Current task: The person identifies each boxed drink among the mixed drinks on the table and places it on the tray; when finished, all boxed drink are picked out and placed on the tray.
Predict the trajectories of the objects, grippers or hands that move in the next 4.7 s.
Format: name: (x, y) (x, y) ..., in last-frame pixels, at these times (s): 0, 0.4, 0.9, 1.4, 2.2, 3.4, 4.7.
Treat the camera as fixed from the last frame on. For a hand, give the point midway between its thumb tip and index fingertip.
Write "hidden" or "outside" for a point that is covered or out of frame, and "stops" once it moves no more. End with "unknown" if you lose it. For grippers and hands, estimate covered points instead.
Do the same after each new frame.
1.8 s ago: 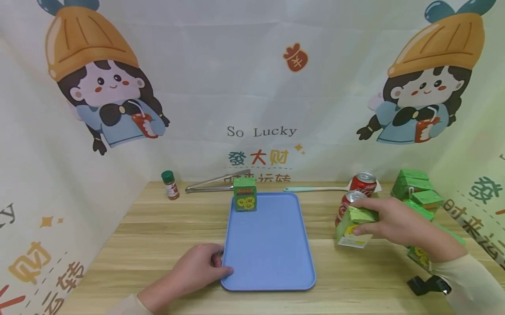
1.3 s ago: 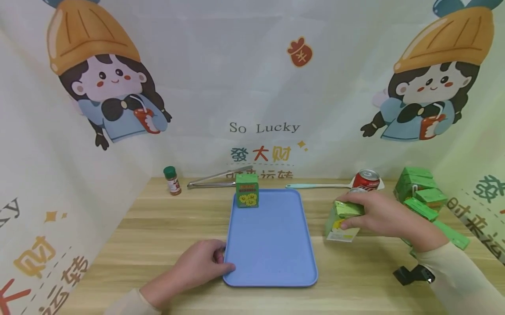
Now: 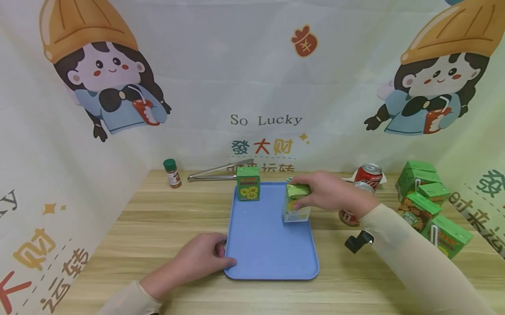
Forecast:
light green and white drink carton with yellow picture: (297, 203) (282, 201) (267, 199) (257, 198) (248, 197) stops
right hand: (281, 195) (268, 192) (253, 191) (243, 191) (235, 190) (233, 189) (233, 186)

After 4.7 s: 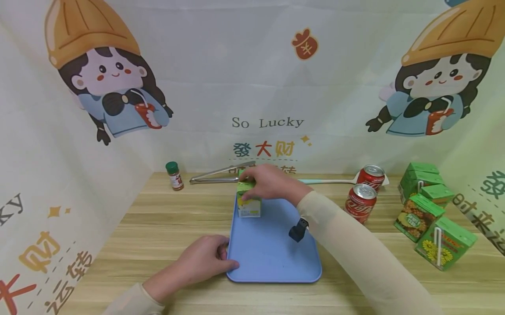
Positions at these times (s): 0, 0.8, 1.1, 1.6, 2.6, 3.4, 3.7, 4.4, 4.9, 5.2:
right hand: (235, 188) (236, 185) (235, 183) (235, 180) (231, 179) (233, 175) (242, 177) (268, 180) (286, 181) (298, 185)

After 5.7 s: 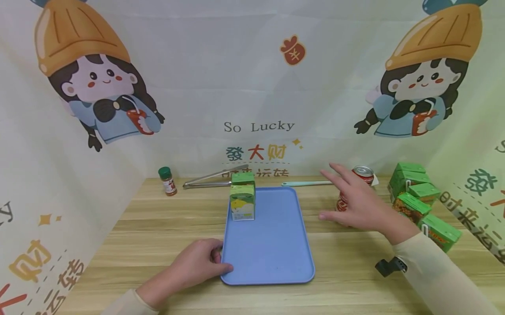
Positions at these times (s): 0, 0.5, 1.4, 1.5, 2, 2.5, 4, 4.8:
right hand: (310, 190) (329, 194) (362, 196) (363, 197) (374, 197) (377, 201) stops

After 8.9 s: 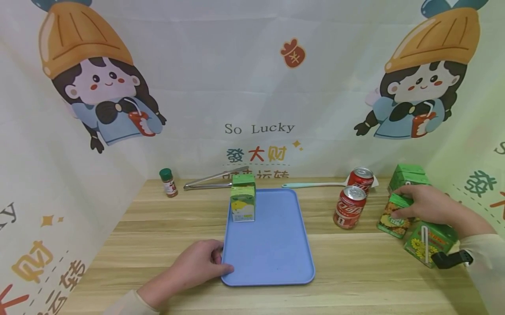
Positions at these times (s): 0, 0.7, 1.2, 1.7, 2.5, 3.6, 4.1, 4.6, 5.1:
green drink carton with brown and orange picture: (397, 215) (397, 216) (397, 216) (395, 214) (385, 214) (347, 222) (318, 224) (295, 224) (276, 227)
right hand: (377, 202) (378, 204) (377, 204) (375, 200) (363, 201) (327, 211) (299, 213) (279, 215) (261, 217)

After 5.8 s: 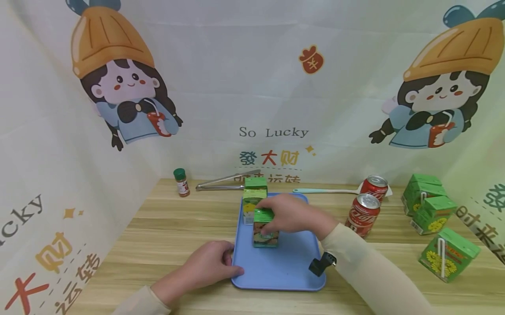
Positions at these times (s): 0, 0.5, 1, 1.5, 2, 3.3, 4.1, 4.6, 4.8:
green drink carton with brown and orange picture: (266, 228) (258, 228) (253, 227) stops
right hand: (252, 217) (245, 216) (240, 216) (240, 213) (240, 212) (239, 208) (239, 200) stops

